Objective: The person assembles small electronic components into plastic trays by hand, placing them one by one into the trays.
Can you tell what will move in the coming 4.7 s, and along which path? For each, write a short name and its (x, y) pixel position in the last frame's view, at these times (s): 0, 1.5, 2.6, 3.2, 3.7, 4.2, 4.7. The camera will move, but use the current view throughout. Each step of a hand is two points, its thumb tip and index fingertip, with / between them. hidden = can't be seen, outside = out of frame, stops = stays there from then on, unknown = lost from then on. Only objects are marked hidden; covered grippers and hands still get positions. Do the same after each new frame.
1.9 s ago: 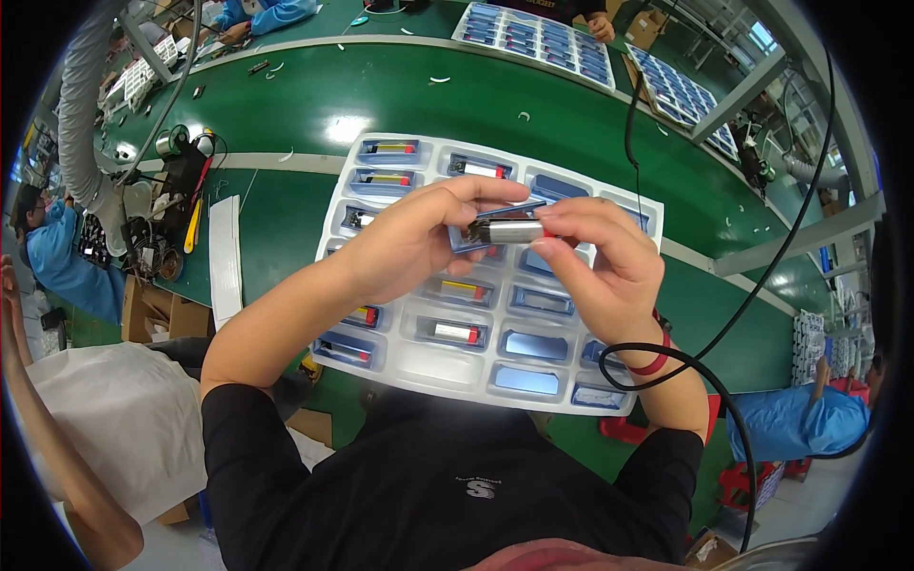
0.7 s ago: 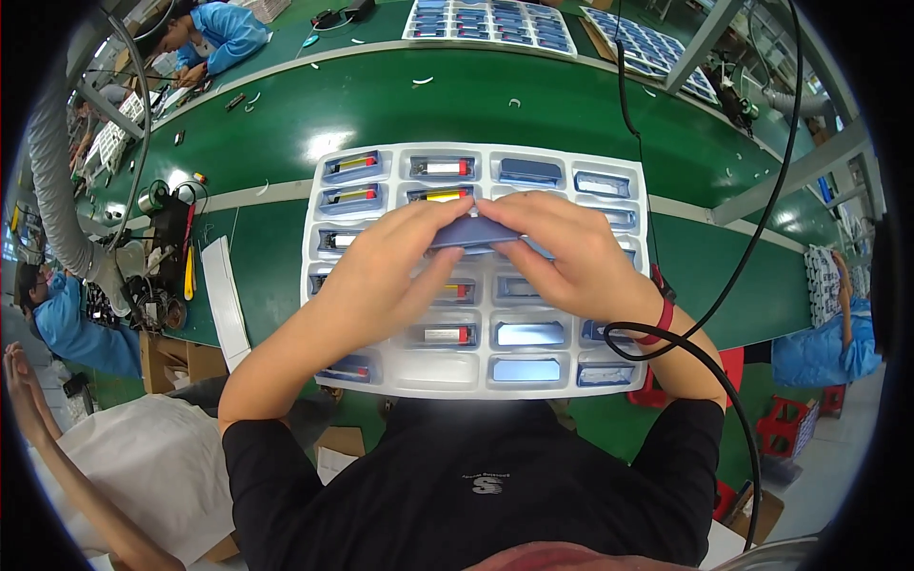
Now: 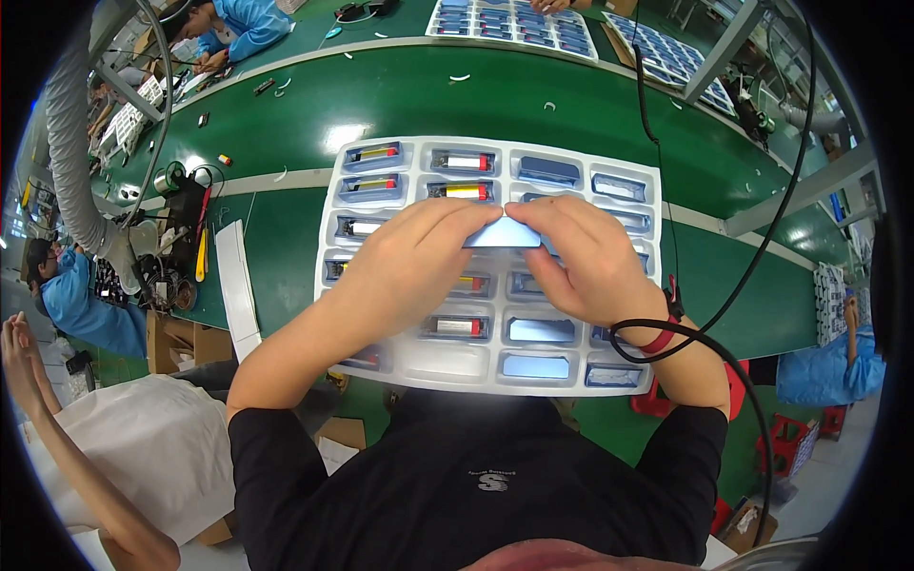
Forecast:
blue plastic shell: (503, 233) (436, 363) stops
blue plastic shell: (548, 171) (548, 171) (548, 171) (548, 171) (549, 167) (579, 160) (592, 147)
yellow battery module with red cap: hidden (227, 154) (592, 125) (640, 141) (624, 140) (620, 141) (604, 145)
left hand: (458, 253)/(490, 213) (267, 151)/(260, 134) (555, 170)/(592, 117) (529, 162)/(528, 154) (532, 164)/(528, 155) (575, 145)/(584, 140) (564, 148)/(599, 131)
right hand: (541, 249)/(516, 208) (680, 185)/(666, 190) (603, 193)/(607, 136) (644, 142)/(646, 111) (645, 143)/(636, 122) (640, 149)/(639, 127) (627, 156)/(628, 136)

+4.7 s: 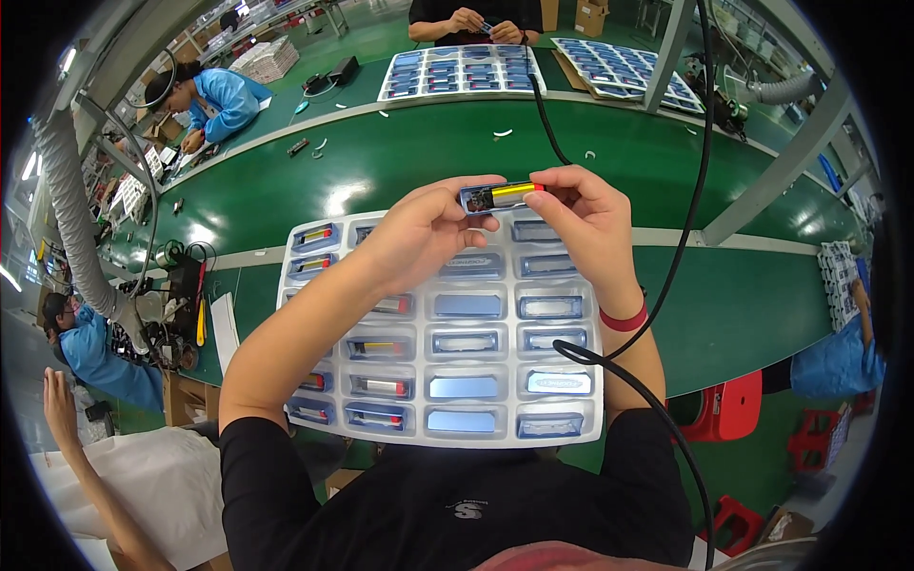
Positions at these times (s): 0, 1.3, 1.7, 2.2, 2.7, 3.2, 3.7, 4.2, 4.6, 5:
blue plastic shell: (494, 200) (507, 195) (514, 208) (516, 203) (508, 215) (512, 212) (507, 222) (518, 208) (520, 208) (483, 222)
yellow battery module with red cap: (506, 194) hidden hidden hidden hidden hidden hidden hidden hidden (481, 217)
left hand: (460, 209)/(502, 181) (489, 211)/(504, 179) (482, 223)/(505, 188) (480, 222)/(498, 189) (474, 234)/(494, 203) (476, 237)/(496, 203) (472, 245)/(491, 214) (477, 232)/(495, 200) (479, 238)/(495, 203) (445, 244)/(462, 202)
right hand: (532, 200)/(532, 178) (533, 210)/(525, 170) (540, 216)/(526, 186) (543, 211)/(527, 184) (533, 222)/(516, 198) (533, 218)/(522, 196) (533, 228)/(516, 206) (536, 216)/(528, 194) (539, 217)/(533, 195) (511, 229)/(500, 206)

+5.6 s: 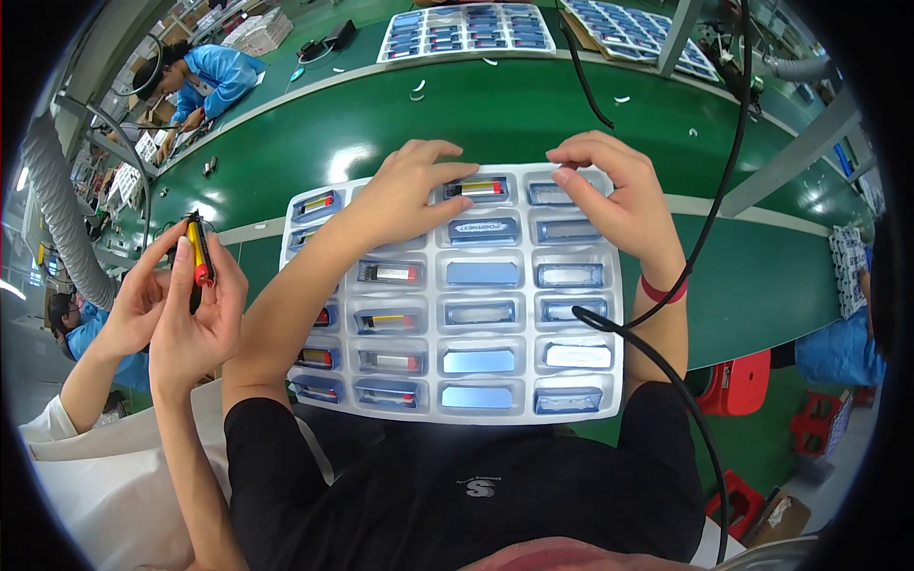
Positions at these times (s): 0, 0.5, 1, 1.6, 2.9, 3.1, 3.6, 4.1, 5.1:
blue plastic shell: (483, 228) (483, 228) (255, 174) (258, 195) (232, 190) (246, 193) (438, 233) (488, 184) (511, 185)
silver battery module with red cap: hidden hidden hidden hidden hidden (260, 182) (478, 152) (607, 158) (528, 186)
left hand: (464, 202)/(471, 168) (463, 216)/(468, 205) (253, 180)/(256, 175) (264, 200)/(258, 194) (288, 173)/(296, 165) (264, 194)/(258, 185) (440, 245)/(489, 172) (497, 226)/(508, 150) (484, 159)/(527, 163)
right hand: (564, 175)/(558, 157) (572, 170)/(568, 161) (582, 135)/(567, 129) (626, 118)/(596, 128) (611, 147)/(604, 164) (616, 141)/(601, 149) (553, 206)/(535, 144) (613, 155)/(617, 123) (557, 202)/(561, 183)

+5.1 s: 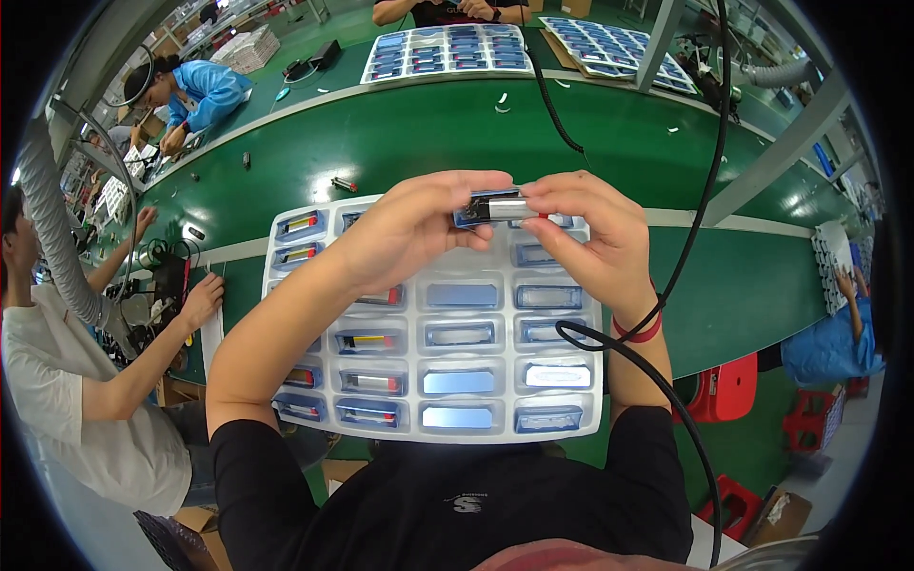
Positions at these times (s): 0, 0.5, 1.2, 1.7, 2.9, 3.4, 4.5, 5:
blue plastic shell: (488, 208) (464, 200) (476, 210) (487, 213) (498, 217) (461, 252) (467, 258) (467, 258)
silver battery module with red cap: (506, 208) (476, 261) (503, 223) (497, 212) hidden hidden (467, 257) (467, 257)
silver battery module with red cap: (247, 160) (247, 160) (247, 160) (247, 160) (247, 160) (247, 160) (311, 147) (441, 218)
left hand: (462, 183)/(505, 186) (477, 200)/(505, 175) (459, 209)/(496, 187) (449, 198)/(504, 193) (452, 231)/(492, 195) (440, 255)/(459, 236) (314, 153)/(313, 148) (499, 224)/(494, 194)
right hand: (535, 224)/(538, 204) (513, 268)/(511, 256) (529, 243)/(531, 228) (522, 228)/(525, 212) (529, 228)/(516, 193) (508, 262)/(501, 232) (545, 197)/(546, 191) (518, 217)/(512, 185)

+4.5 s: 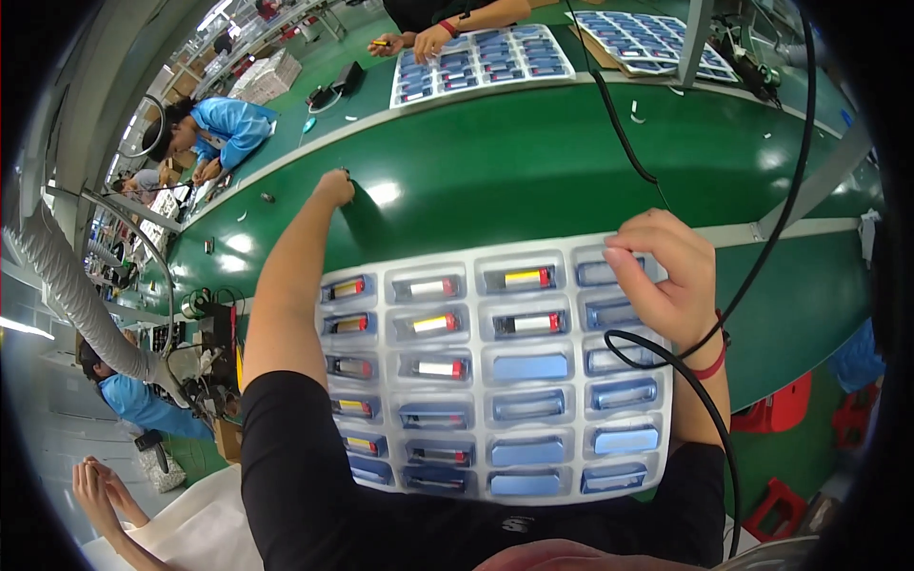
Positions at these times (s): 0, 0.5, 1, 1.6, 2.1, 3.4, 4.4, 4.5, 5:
blue plastic shell: (530, 365) (530, 365) (530, 354) (549, 308) (557, 303) (555, 284) (553, 260) (549, 262) (586, 311)
silver battery module with red cap: (347, 176) (525, 333) (592, 297) (597, 370) (568, 352) (581, 315) (561, 288) (559, 297) (546, 337)
left hand: (351, 181)/(349, 175) (570, 296)/(562, 257) (505, 346)/(507, 335) (527, 291)/(556, 273) (505, 245)/(572, 260) (540, 302)/(557, 252) (539, 271)/(550, 234) (532, 275)/(544, 235) (563, 323)/(589, 280)
right hand: (617, 252)/(619, 246) (592, 287)/(584, 249) (635, 246)/(615, 223) (634, 303)/(632, 267) (608, 302)/(609, 266) (590, 298)/(575, 248) (585, 268)/(576, 233) (582, 272)/(572, 239) (615, 301)/(614, 275)

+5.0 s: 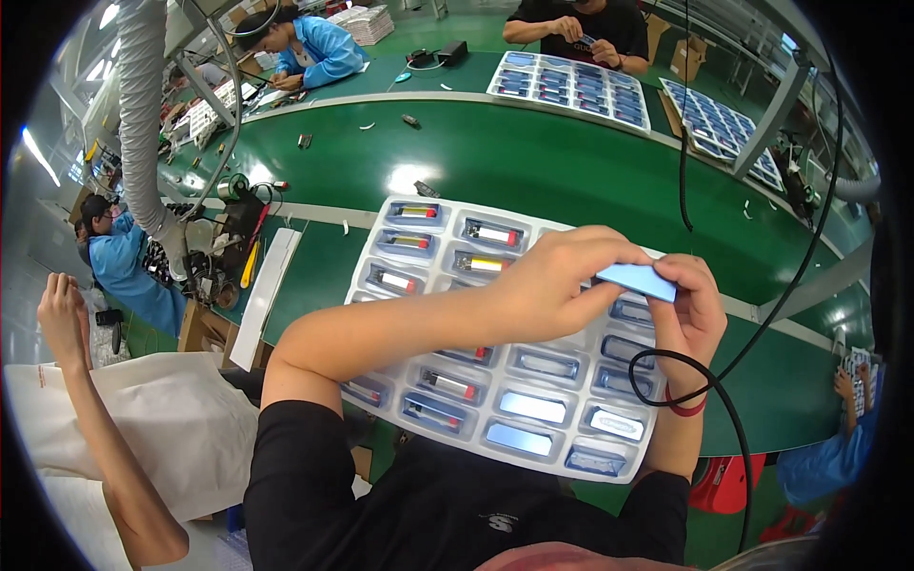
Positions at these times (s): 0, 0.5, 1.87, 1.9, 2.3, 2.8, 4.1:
blue plastic shell: (637, 280) (578, 315) (578, 326) stops
silver battery module with red cap: (593, 292) (575, 322) stops
blue plastic shell: (545, 361) (545, 361) (545, 361) (545, 361) (560, 327) (597, 279) (588, 276)
yellow battery module with red cap: (426, 188) (426, 188) (618, 270) (620, 269) (620, 262) (607, 268) (585, 273)
left hand: (612, 290)/(642, 262) (447, 168)/(451, 162) (545, 342)/(547, 330) (537, 356)/(543, 343) (537, 329)/(543, 317) (584, 241)/(612, 277) (589, 240)/(615, 267)
right hand: (648, 293)/(657, 268) (597, 319)/(597, 302) (661, 270)/(656, 258) (663, 270)/(658, 257) (665, 275)/(662, 260) (660, 283)/(659, 263) (626, 288)/(631, 271)

